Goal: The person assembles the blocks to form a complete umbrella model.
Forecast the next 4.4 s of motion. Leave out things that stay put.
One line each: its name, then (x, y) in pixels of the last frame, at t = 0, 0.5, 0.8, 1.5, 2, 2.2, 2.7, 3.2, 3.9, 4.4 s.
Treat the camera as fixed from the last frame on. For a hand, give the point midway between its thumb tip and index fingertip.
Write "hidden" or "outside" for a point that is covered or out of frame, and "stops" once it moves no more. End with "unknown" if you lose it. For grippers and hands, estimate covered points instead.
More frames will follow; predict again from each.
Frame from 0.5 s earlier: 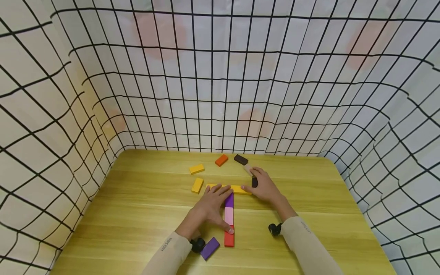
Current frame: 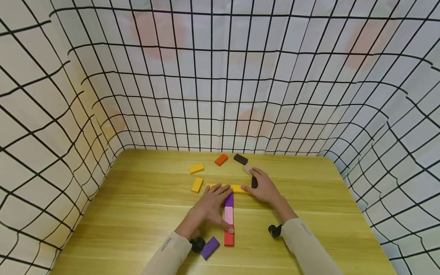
right hand: (249, 177) (249, 177) (249, 171) (245, 163) (242, 165) (241, 167) (240, 170) (240, 171) (247, 169) (250, 170)

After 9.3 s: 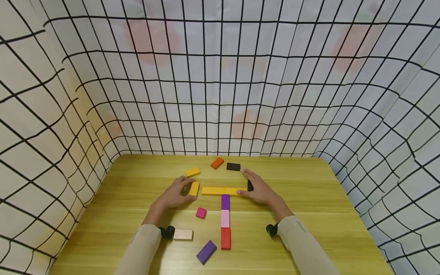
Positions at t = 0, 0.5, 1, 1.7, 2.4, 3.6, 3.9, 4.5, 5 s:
left hand: (200, 188) (202, 186) (202, 186) (202, 186) (202, 184) (195, 170) (197, 172) (197, 172) (205, 171)

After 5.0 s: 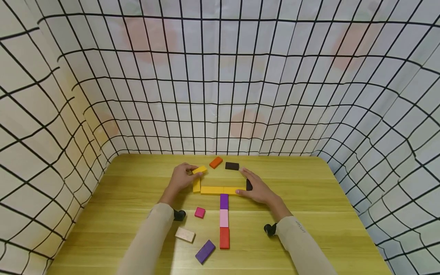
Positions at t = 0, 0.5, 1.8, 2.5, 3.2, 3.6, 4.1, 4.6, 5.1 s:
left hand: (204, 171) (209, 171) (205, 172) (205, 172) (207, 167) (218, 167) (224, 169) (223, 173) (222, 174)

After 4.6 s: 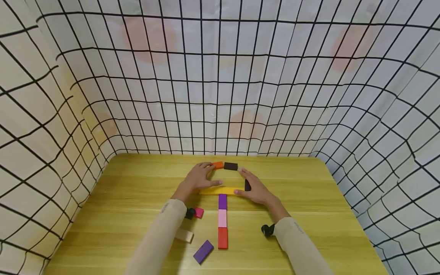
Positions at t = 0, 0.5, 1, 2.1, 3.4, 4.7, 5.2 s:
left hand: (222, 173) (221, 174) (221, 174) (221, 175) (217, 179) (211, 206) (215, 229)

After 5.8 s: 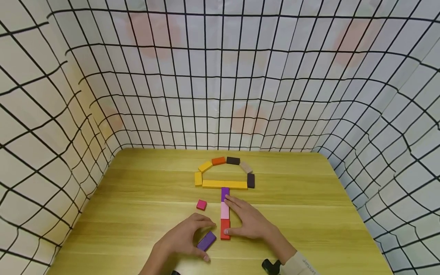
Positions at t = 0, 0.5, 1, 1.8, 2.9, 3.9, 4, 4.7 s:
dark purple block: (207, 241) (208, 240) (208, 240) (213, 243) (216, 247) stops
left hand: (216, 240) (217, 242) (219, 236) (222, 241) (225, 245) (226, 242) (225, 239) (200, 229)

